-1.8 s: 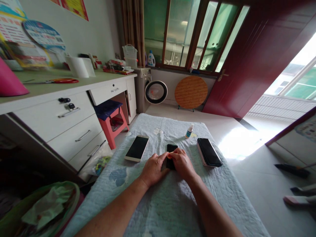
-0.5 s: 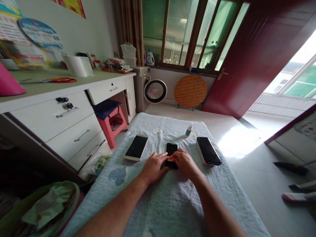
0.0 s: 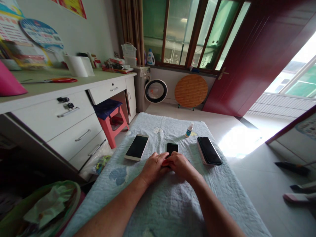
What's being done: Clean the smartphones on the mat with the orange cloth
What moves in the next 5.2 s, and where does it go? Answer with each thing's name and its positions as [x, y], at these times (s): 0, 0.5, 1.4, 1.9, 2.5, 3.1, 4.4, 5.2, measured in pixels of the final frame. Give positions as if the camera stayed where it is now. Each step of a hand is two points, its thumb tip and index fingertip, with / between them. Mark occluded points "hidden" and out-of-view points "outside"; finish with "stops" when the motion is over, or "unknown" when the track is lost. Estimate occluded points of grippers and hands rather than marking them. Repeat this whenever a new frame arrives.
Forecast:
orange cloth: [167, 163] [177, 164] [172, 161] [167, 153] hidden hidden [169, 170] [171, 170]
left hand: [170, 169]/[170, 155] [169, 168]/[171, 158] [170, 168]/[171, 158] [168, 167]/[168, 148] [167, 167]/[168, 148] [169, 168]/[167, 146] [168, 172]/[171, 151] [166, 167]/[173, 155]
right hand: [168, 164]/[164, 164] [180, 163]/[178, 165] [175, 160]/[173, 162] [170, 153]/[167, 156] [167, 164]/[165, 166] [166, 155]/[164, 158] [168, 168]/[168, 172] [170, 167]/[171, 167]

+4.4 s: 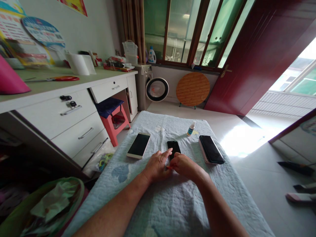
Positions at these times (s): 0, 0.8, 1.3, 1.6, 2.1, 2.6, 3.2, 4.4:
orange cloth: [171, 168] [172, 168] [175, 166] [178, 167] [176, 166] hidden hidden hidden
left hand: [169, 170]/[173, 149] [168, 165]/[175, 153] [169, 164]/[173, 154] [170, 164]/[174, 154] [170, 169]/[174, 153] [170, 166]/[173, 152] [167, 163]/[172, 152] [167, 163]/[172, 150]
right hand: [170, 167]/[170, 171] [172, 166]/[172, 165] [175, 165]/[175, 163] [178, 165]/[179, 165] [177, 164]/[177, 164] [176, 164]/[176, 166] [173, 161]/[171, 162] [170, 163]/[169, 162]

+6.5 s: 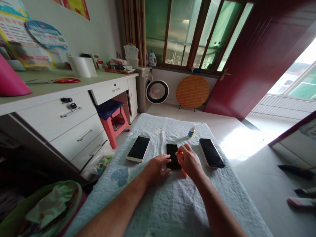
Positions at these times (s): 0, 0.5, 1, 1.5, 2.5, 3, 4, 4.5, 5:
small silver iPhone with black screen: [173, 156] [172, 156] [172, 157] [172, 157] [172, 156] [171, 155] [165, 152] stops
orange cloth: [182, 165] [173, 153] [171, 150] [175, 155] [183, 165] [184, 163] [180, 169] stops
left hand: [169, 171]/[172, 161] [172, 171]/[174, 163] [170, 171]/[175, 164] [171, 172]/[174, 162] [171, 171]/[170, 161] [171, 170]/[170, 159] [164, 159]/[164, 147] stops
right hand: [180, 153]/[178, 155] [174, 156]/[173, 156] [171, 155]/[169, 154] [179, 157]/[175, 158] [180, 158]/[179, 158] [181, 156]/[177, 154] [175, 158]/[170, 157] [174, 161]/[169, 155] [175, 158]/[171, 152]

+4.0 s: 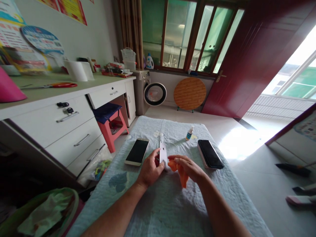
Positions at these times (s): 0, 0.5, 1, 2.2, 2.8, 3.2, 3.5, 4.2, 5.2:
small silver iPhone with black screen: [163, 155] [163, 154] [165, 154] [171, 161] stops
orange cloth: [180, 172] [178, 171] [179, 170] [177, 163] [178, 165] [174, 161] [171, 159] stops
left hand: [163, 162]/[163, 149] [161, 161]/[161, 149] [162, 162]/[163, 150] [171, 176]/[170, 166] [171, 176]/[170, 165] stops
right hand: [174, 160]/[169, 159] [173, 164]/[168, 157] [174, 160]/[170, 155] [177, 159]/[175, 156] [179, 157]/[174, 157] [176, 157]/[175, 158] [170, 160]/[170, 160] [173, 159]/[168, 158] [171, 159]/[167, 158]

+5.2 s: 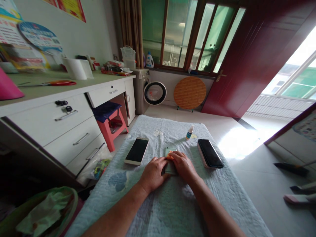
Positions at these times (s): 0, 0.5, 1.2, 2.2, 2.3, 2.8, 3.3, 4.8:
orange cloth: [170, 156] [171, 157] [170, 157] [171, 156] [172, 156] [171, 158] [168, 160] [171, 163]
left hand: [170, 175]/[172, 162] [170, 175]/[172, 161] [170, 175]/[173, 162] [170, 176]/[172, 161] [170, 176]/[171, 162] [170, 175]/[171, 163] [170, 174]/[172, 160] [170, 175]/[169, 157]
right hand: [171, 158]/[166, 157] [172, 158]/[167, 159] [172, 158]/[168, 160] [171, 159]/[167, 161] [173, 158]/[169, 160] [172, 158]/[169, 163] [171, 163]/[169, 168] [172, 163]/[171, 167]

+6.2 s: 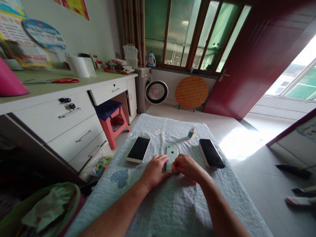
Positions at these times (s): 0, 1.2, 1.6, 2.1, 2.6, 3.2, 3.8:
orange cloth: [174, 167] [176, 169] [177, 170] [177, 172] [178, 173] [178, 173] [177, 178]
right hand: [176, 168]/[174, 170] [178, 169]/[176, 170] [169, 166]/[168, 169] [179, 172]/[177, 172] [167, 167]/[167, 168] [179, 170]/[178, 171] [169, 170]/[169, 172]

